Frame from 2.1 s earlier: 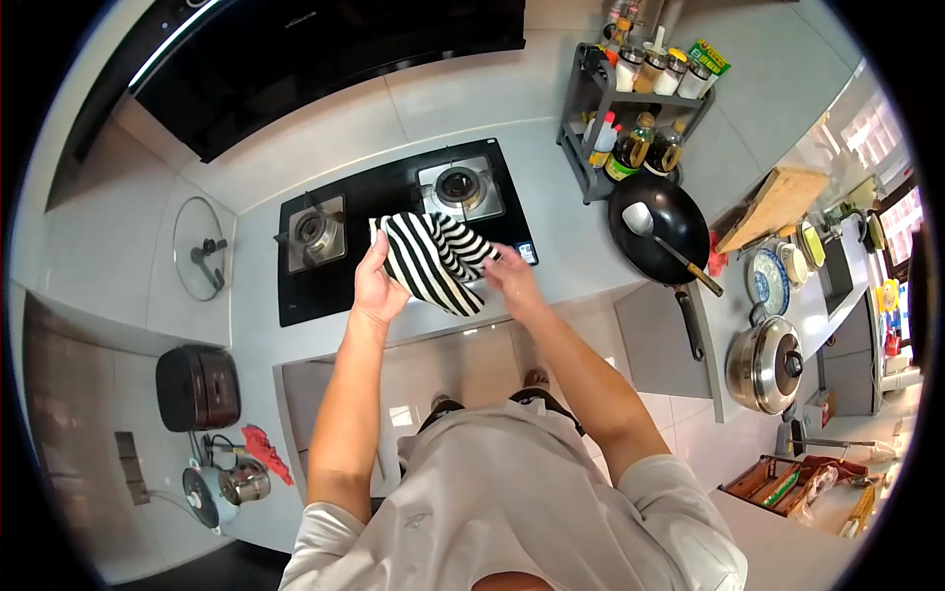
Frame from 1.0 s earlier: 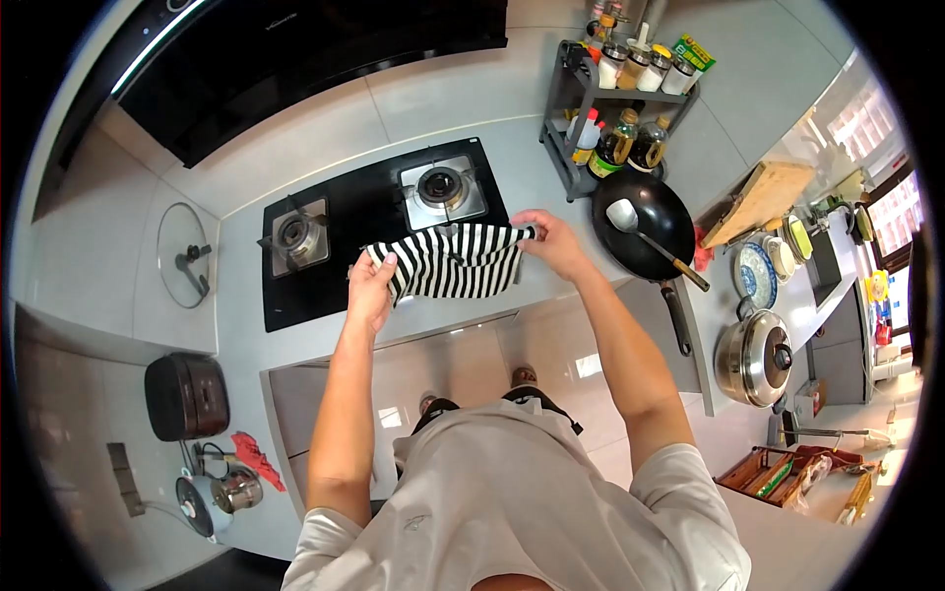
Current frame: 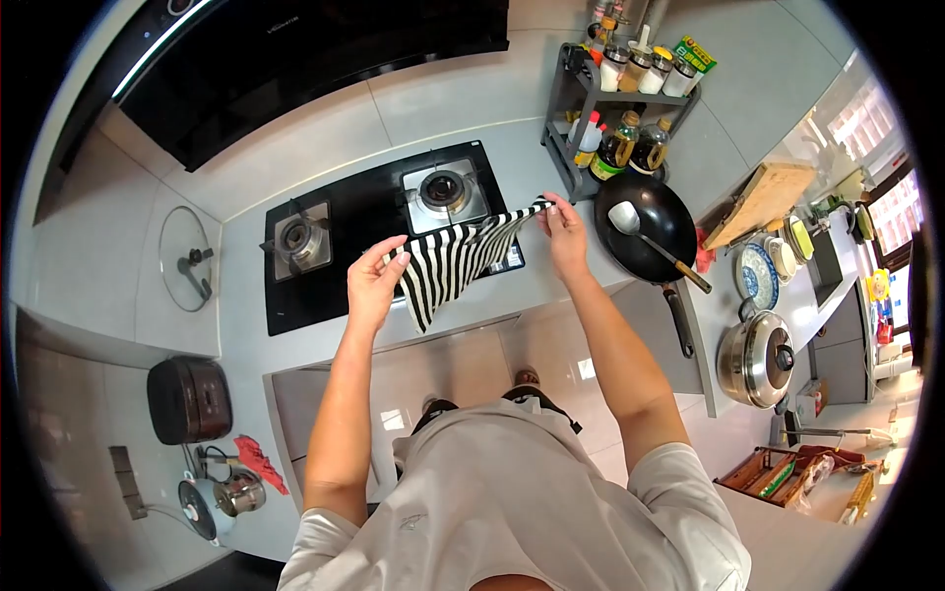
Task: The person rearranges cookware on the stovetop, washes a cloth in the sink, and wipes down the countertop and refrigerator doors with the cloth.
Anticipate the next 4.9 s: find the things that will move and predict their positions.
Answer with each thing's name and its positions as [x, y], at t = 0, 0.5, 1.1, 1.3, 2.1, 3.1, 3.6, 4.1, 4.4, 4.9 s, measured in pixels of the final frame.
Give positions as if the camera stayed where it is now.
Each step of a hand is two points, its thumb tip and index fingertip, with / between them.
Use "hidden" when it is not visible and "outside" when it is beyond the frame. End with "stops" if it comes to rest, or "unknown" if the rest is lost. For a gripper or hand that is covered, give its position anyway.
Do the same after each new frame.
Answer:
black and white striped cloth: [458, 257] [462, 246] [475, 249] [486, 243] [445, 259] [469, 254] [469, 242] [500, 243] [535, 192] [528, 160]
left hand: [407, 256]/[405, 238] [399, 250]/[394, 227] [404, 250]/[394, 250] [409, 242]/[409, 254] [431, 233]/[427, 215] [444, 259]/[438, 244] [429, 230]/[462, 250] [479, 226]/[490, 222] [522, 174]/[520, 167] [522, 200]/[520, 176]
right hand: [550, 207]/[542, 195] [542, 204]/[544, 198] [556, 199]/[562, 197] [550, 198]/[555, 193] [477, 228]/[485, 200] [491, 248]/[496, 230] [486, 277]/[473, 251] [517, 259]/[519, 254] [545, 204]/[551, 202] [535, 178]/[536, 168]

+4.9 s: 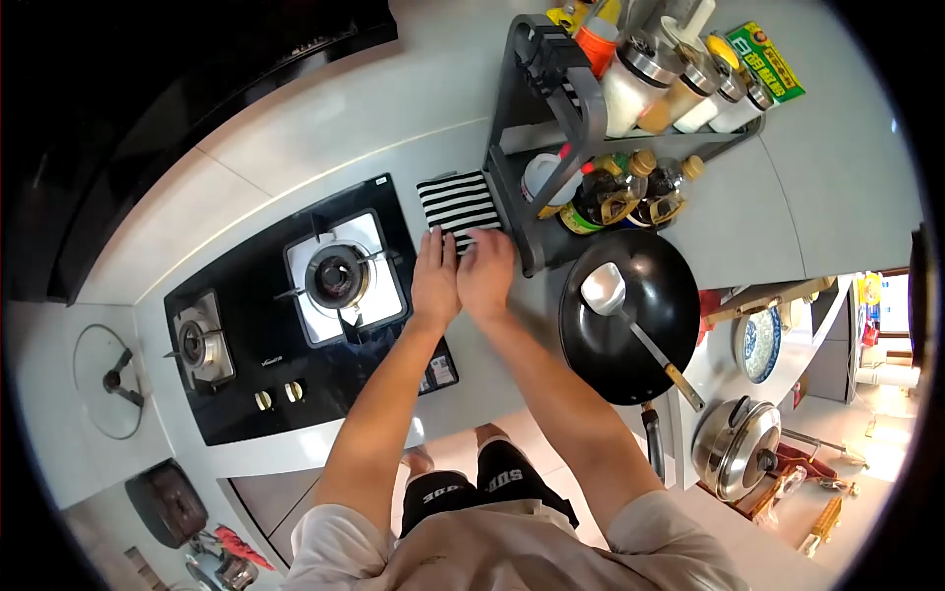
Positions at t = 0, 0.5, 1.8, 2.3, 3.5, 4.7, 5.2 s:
black and white striped cloth: [461, 210] [445, 202] [451, 239] stops
small steel pot with spout: [236, 573] [236, 573] [236, 573] [234, 576] [199, 500] [450, 201] [454, 196]
left hand: [455, 271]/[451, 235] [468, 283]/[449, 243] [266, 567]/[248, 565] [262, 579]/[260, 571] [237, 511]/[232, 487] [439, 257]/[423, 236] [447, 262]/[431, 240]
right hand: [471, 252]/[472, 234] [426, 231]/[434, 197] [250, 573]/[242, 567] [241, 576]/[244, 567] [234, 527]/[249, 523] [470, 238]/[471, 260] [474, 236]/[477, 248]

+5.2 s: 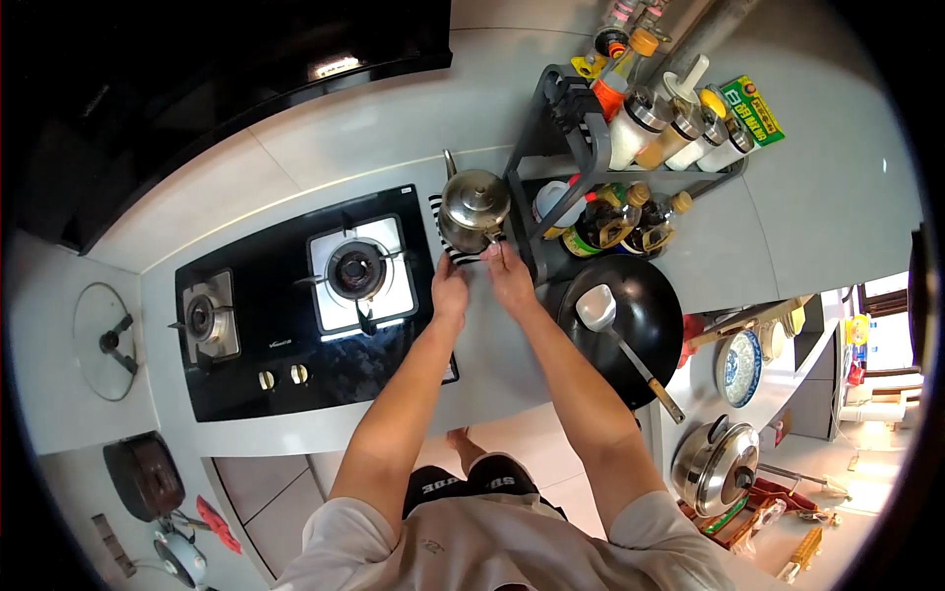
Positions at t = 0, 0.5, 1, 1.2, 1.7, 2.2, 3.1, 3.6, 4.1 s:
black wok: [620, 331] [620, 331] [620, 330] [614, 323] [616, 341] [531, 366] [335, 251] [337, 247] [332, 259]
metal spatula with wooden handle: [625, 347] [625, 347] [627, 347] [623, 338] [622, 352] [546, 370] [366, 265] [365, 264] [360, 275]
left hand: [460, 269]/[447, 249] [481, 346]/[478, 321] [545, 438]/[547, 416] [576, 438]/[576, 418] [587, 413]/[582, 402] [511, 463]/[504, 451] [297, 337]/[299, 329] [297, 332]/[301, 322] [298, 344]/[287, 327]
right hand: [488, 246]/[488, 258] [508, 344]/[525, 321] [627, 472]/[638, 460] [635, 458]/[646, 450] [621, 479]/[624, 475] [577, 521]/[579, 512] [352, 438]/[362, 432] [341, 430]/[361, 416] [345, 422]/[376, 402]

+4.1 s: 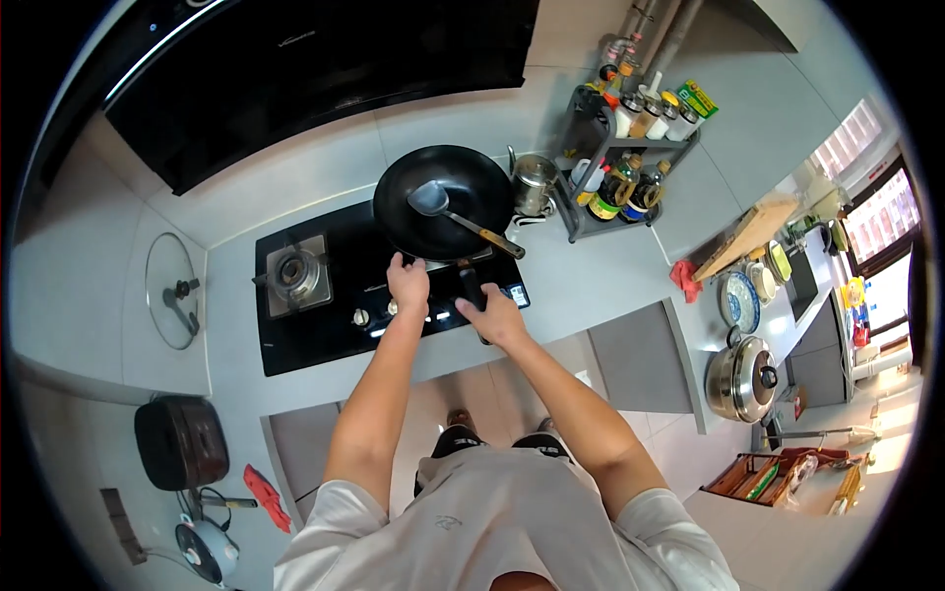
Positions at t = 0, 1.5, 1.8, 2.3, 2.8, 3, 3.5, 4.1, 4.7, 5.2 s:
large steel steamer pot with lid: [741, 378] [740, 377] [739, 380] [713, 365] [474, 371] [351, 341] [254, 260] [267, 241] stops
left hand: [418, 257]/[403, 251] [724, 334]/[720, 326] [716, 340]/[714, 334] [667, 347]/[660, 332] [322, 412]/[314, 383] [229, 384]/[227, 366] [179, 302]/[180, 296] [202, 271]/[204, 267] [201, 271]/[189, 269] [197, 130]/[216, 111]
right hand: [464, 303]/[485, 292] [766, 412]/[762, 415] [769, 410]/[764, 410] [764, 379]/[757, 376] [620, 328]/[608, 314] [477, 283]/[475, 264] [315, 199]/[325, 190] [319, 202]/[326, 194] [319, 204]/[334, 188] [232, 138]/[218, 111]

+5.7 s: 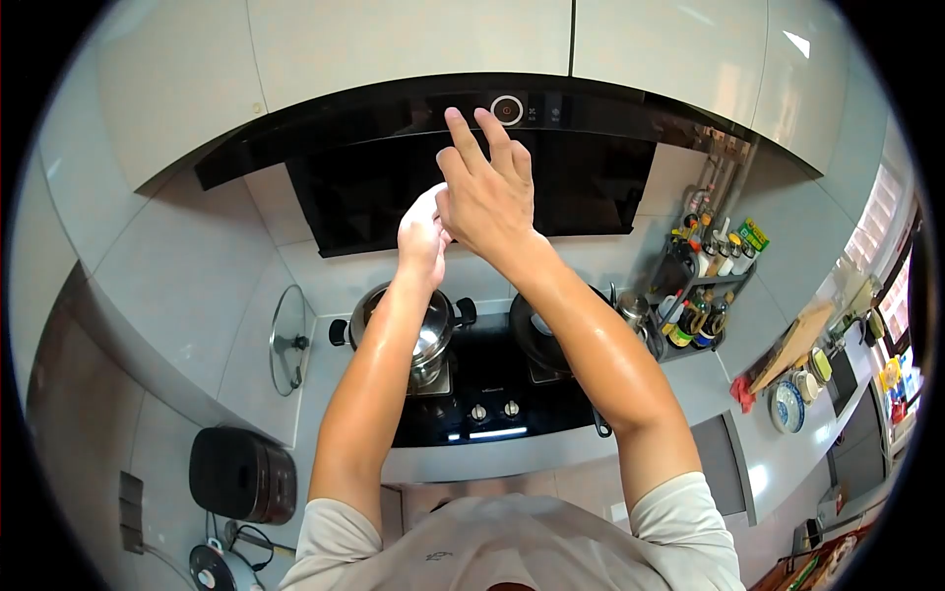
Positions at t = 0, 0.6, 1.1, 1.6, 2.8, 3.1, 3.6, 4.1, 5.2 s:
red cleaning cloth: [327, 550] [327, 550] [327, 550] [319, 543] [325, 554] outside [316, 522] [341, 452] [492, 448]
left hand: [435, 194]/[451, 184] [406, 265]/[419, 253] [350, 455]/[359, 444] [321, 558]/[313, 551] outside/[294, 581] outside [335, 569]/[328, 556] [342, 528]/[340, 514] [475, 474]/[481, 455]
right hand: [455, 184]/[452, 169] [445, 296]/[434, 279] [386, 457]/[371, 449] [331, 547]/[323, 533] [336, 563]/[319, 552] outside [331, 531]/[314, 525] [344, 469]/[338, 450] [495, 467]/[494, 445]

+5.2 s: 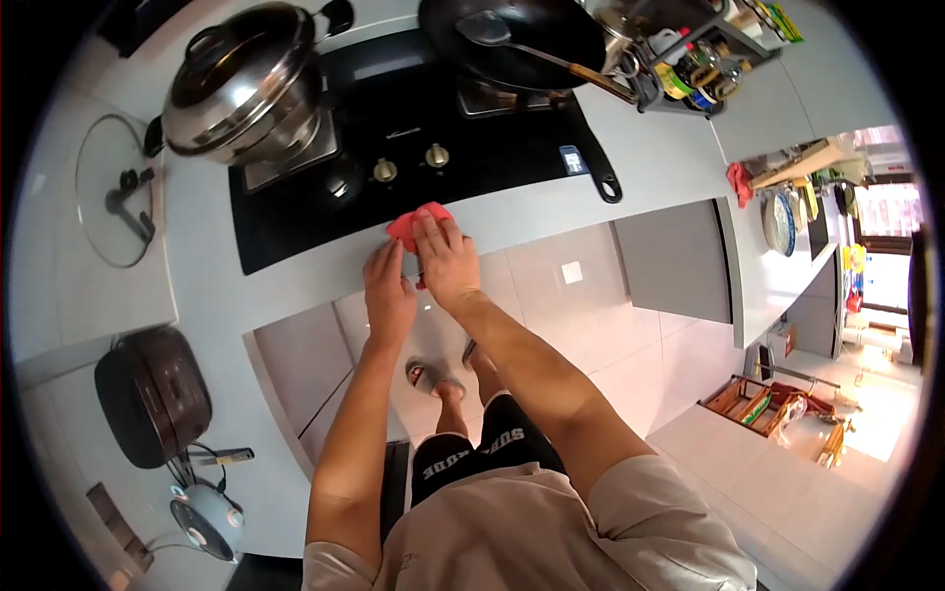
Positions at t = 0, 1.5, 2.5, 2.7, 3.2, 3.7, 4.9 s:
red cleaning cloth: [418, 226] [648, 206] [664, 167] [701, 166] [736, 245] [770, 308] [784, 295]
left hand: [399, 275]/[401, 243] [561, 224]/[574, 197] [639, 200]/[651, 180] [663, 205]/[675, 186] [718, 234]/[706, 224] [772, 294]/[774, 288] [776, 300]/[783, 292]
right hand: [428, 256]/[419, 221] [623, 224]/[651, 199] [658, 186]/[667, 165] [695, 180]/[702, 164] [739, 242]/[739, 226] [769, 317]/[776, 310] [783, 314]/[786, 304]

